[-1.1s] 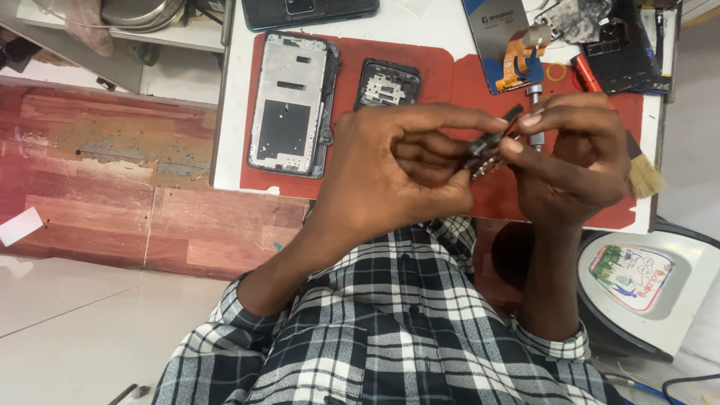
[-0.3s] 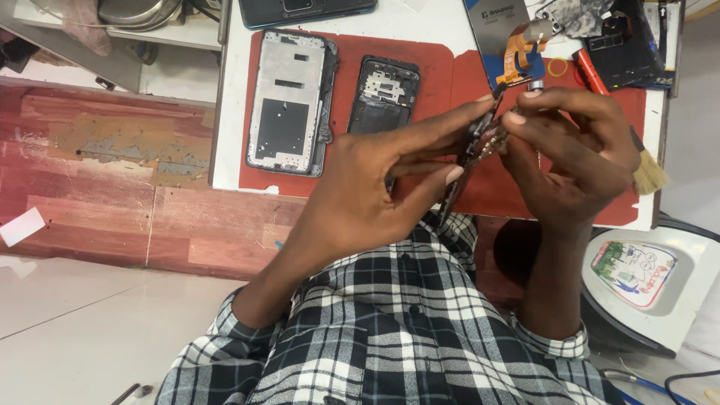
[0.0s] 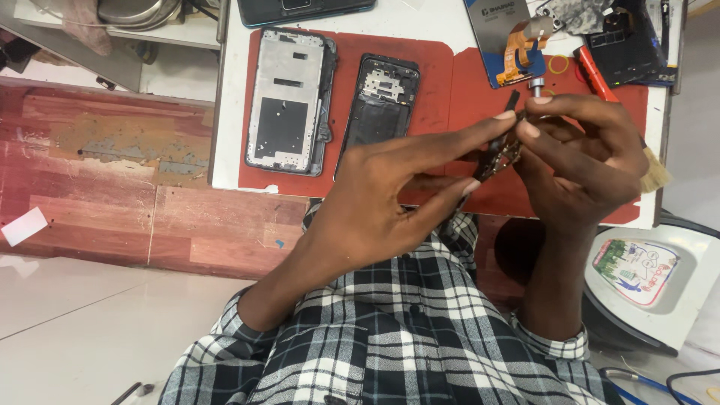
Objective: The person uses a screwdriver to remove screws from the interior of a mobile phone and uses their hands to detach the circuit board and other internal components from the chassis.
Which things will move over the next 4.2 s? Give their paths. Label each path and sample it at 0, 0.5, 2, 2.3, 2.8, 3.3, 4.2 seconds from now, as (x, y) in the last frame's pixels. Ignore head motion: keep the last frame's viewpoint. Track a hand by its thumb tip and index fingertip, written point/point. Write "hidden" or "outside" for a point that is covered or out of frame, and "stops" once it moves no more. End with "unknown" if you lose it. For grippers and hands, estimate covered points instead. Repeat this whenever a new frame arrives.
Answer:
black phone chassis with battery: (493, 146) (495, 142) (474, 142) (481, 169) (484, 181) (485, 194) (455, 159)
phone circuit board: (505, 152) (520, 143) (487, 162) (504, 189) (498, 199) (496, 196) (465, 142)
left hand: (472, 182)/(500, 114) (483, 178)/(498, 111) (454, 177)/(476, 132) (453, 207)/(480, 184) (454, 213)/(470, 197) (463, 223)/(488, 181) (418, 163)/(429, 131)
right hand: (508, 141)/(526, 136) (505, 184)/(543, 117) (472, 187)/(501, 151) (478, 210)/(511, 186) (484, 206)/(504, 194) (495, 189)/(506, 172) (459, 151)/(468, 139)

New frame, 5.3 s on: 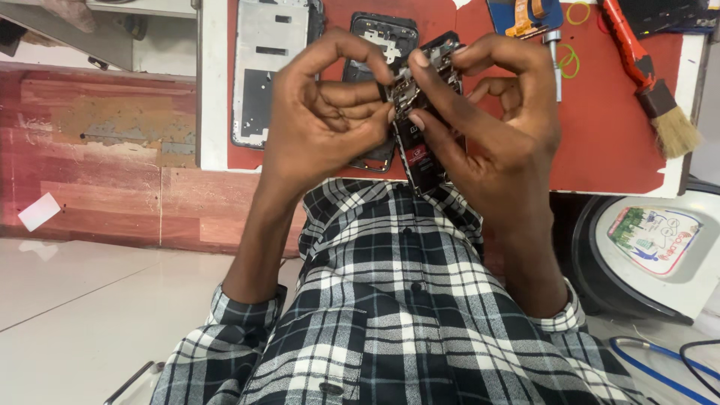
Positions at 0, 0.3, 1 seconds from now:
phone circuit board: (425, 84) (418, 86) (408, 95)
left hand: (386, 106)/(380, 69) (382, 110)/(370, 77) (371, 113)/(366, 94)
right hand: (408, 111)/(418, 66) (403, 112)/(409, 69) (401, 118)/(400, 85)

